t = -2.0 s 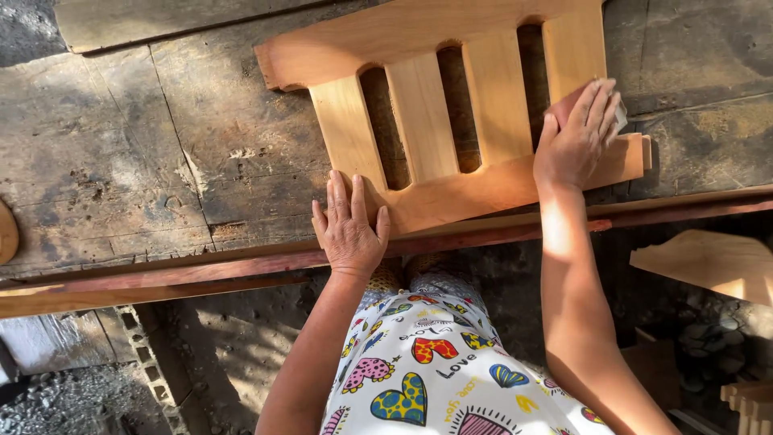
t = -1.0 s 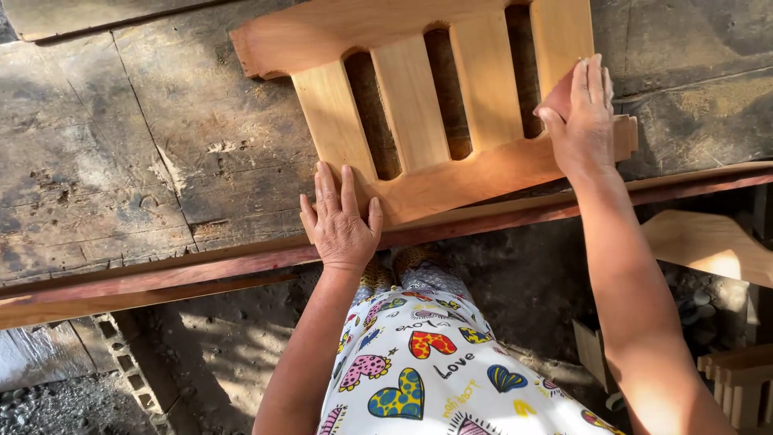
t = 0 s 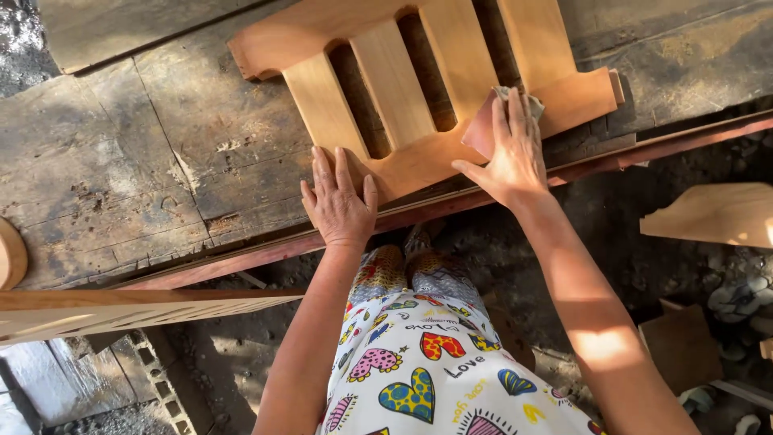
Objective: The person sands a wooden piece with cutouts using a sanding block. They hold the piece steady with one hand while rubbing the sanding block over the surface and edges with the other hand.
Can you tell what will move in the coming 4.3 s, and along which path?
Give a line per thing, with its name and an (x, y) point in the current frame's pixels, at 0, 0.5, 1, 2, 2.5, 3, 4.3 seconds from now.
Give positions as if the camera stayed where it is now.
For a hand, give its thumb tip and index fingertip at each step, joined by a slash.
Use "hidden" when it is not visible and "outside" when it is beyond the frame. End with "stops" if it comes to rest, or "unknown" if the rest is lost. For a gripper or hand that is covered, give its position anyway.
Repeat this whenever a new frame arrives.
reddish sandpaper block: (499, 122) (504, 118) (519, 135) (480, 101) (470, 38) (457, 39) (472, 69)
right hand: (452, 158)/(497, 97) (485, 134)/(507, 100) (517, 172)/(505, 129) (464, 120)/(476, 93) (452, 58)/(463, 31) (437, 63)/(445, 31) (450, 91)/(458, 59)

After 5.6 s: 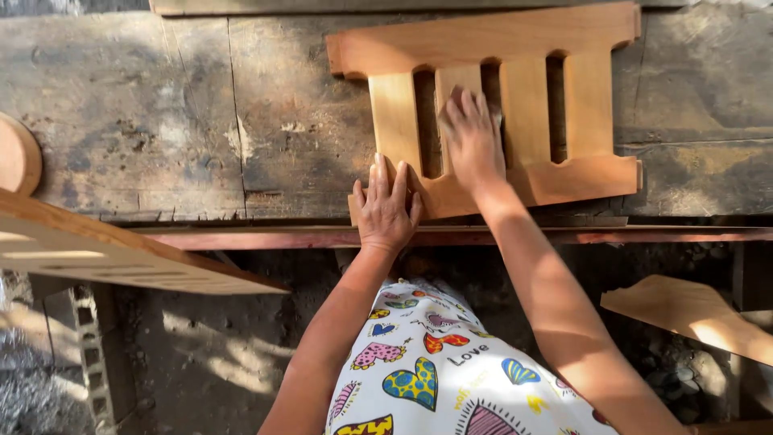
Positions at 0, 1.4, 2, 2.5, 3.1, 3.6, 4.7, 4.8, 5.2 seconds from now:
reddish sandpaper block: (467, 111) (467, 107) (473, 189) (464, 127) (459, 74) (466, 143) (457, 107) (456, 129) (418, 172)
left hand: (414, 194)/(402, 161) (414, 194)/(402, 160) (414, 192)/(402, 160) (414, 195)/(402, 163) (412, 192)/(401, 161) (414, 194)/(403, 163) (412, 194)/(401, 162) (411, 193)/(399, 161) (392, 221)/(368, 182)
right hand: (446, 135)/(447, 105) (444, 126)/(449, 96) (452, 205)/(456, 174) (439, 146)/(446, 116) (437, 102)/(444, 68) (444, 157)/(449, 132) (436, 123)/(438, 94) (436, 149)/(437, 123) (398, 188)/(397, 161)

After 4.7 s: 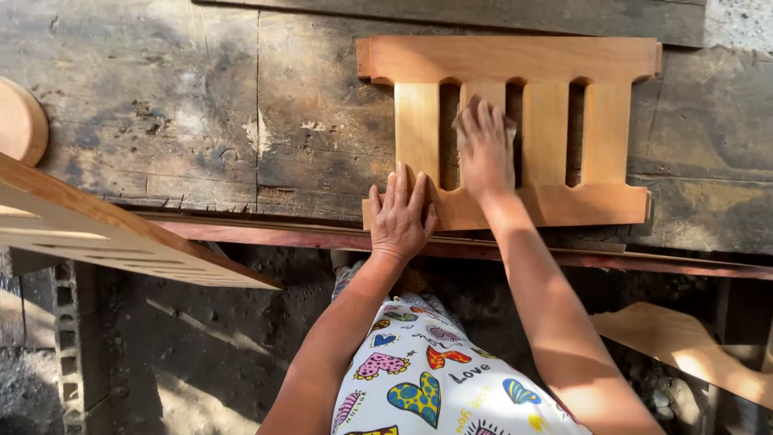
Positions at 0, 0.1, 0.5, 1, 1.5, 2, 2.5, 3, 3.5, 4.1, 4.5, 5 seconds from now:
reddish sandpaper block: (483, 122) (480, 144) (438, 183) (424, 127) (420, 106) (421, 172) (423, 137) (409, 96) (415, 190) (400, 146) (426, 165) (420, 151)
left hand: (431, 204)/(423, 172) (429, 203)/(421, 171) (408, 229)/(387, 188) (404, 232)/(389, 189) (404, 231)/(389, 188) (404, 231)/(391, 189) (402, 231)/(389, 189) (401, 232)/(388, 190) (398, 230)/(381, 186) (392, 233)/(377, 194) (396, 231)/(383, 188) (396, 232)/(384, 189)
right hand: (460, 135)/(465, 108) (459, 162)/(461, 136) (416, 197)/(417, 170) (401, 140)/(402, 115) (399, 116)/(401, 91) (403, 189)/(407, 163) (405, 151)/(409, 123) (390, 111)/(390, 81) (396, 208)/(394, 178) (387, 166)/(377, 142) (407, 175)/(406, 150) (400, 170)/(403, 139)

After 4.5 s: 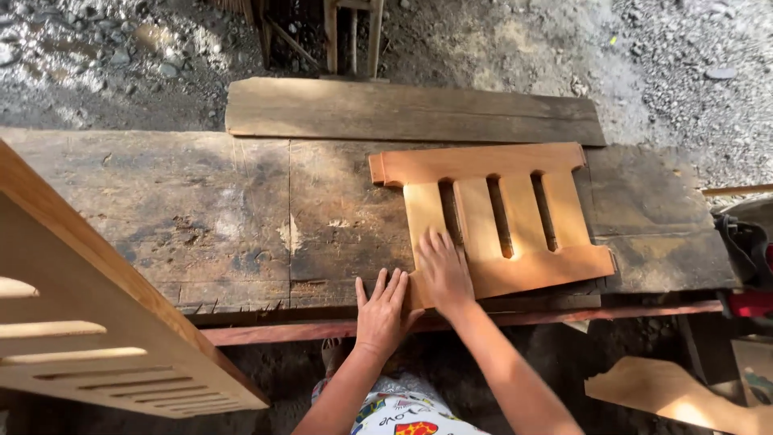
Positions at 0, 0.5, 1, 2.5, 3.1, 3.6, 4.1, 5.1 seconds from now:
reddish sandpaper block: (437, 248) (430, 236) (556, 259) (590, 262) (543, 273) (582, 268) (503, 278) (471, 288)
left hand: (422, 309)/(406, 272) (422, 311)/(407, 273) (419, 312)/(405, 273) (420, 263)/(417, 238) (421, 264)/(417, 240) (421, 262)/(418, 238) (488, 289)/(467, 255) (467, 303)/(477, 284)
right hand: (422, 258)/(417, 237) (415, 254)/(413, 229) (538, 264)/(542, 253) (568, 268)/(574, 254) (523, 283)/(526, 266) (559, 270)/(564, 264) (513, 273)/(507, 290) (525, 281)/(523, 272)

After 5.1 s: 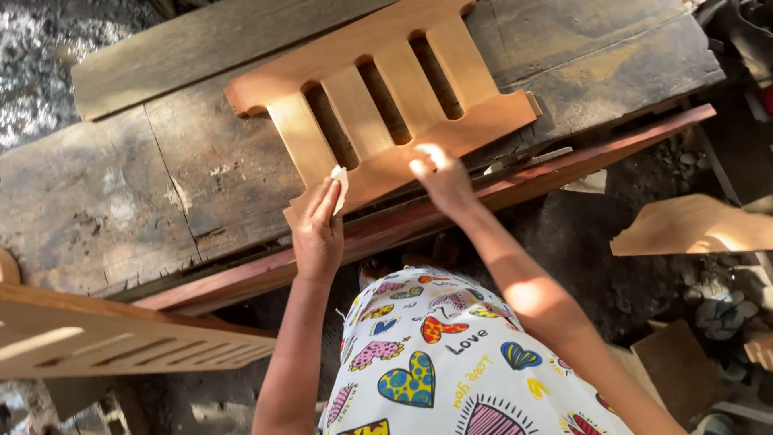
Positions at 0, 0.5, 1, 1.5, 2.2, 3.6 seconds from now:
reddish sandpaper block: (336, 190) (319, 204) (452, 145) (339, 207) (356, 203) (499, 110)
left hand: (339, 205)/(339, 184) (353, 201)/(340, 184) (487, 156)/(477, 137) (371, 189)/(357, 181) (393, 201)/(381, 182) (530, 130)/(525, 112)
right hand: (416, 165)/(419, 155) (506, 138)/(513, 114) (536, 127)/(543, 101) (531, 137)/(538, 106) (532, 136)/(540, 105) (534, 154)/(548, 112)

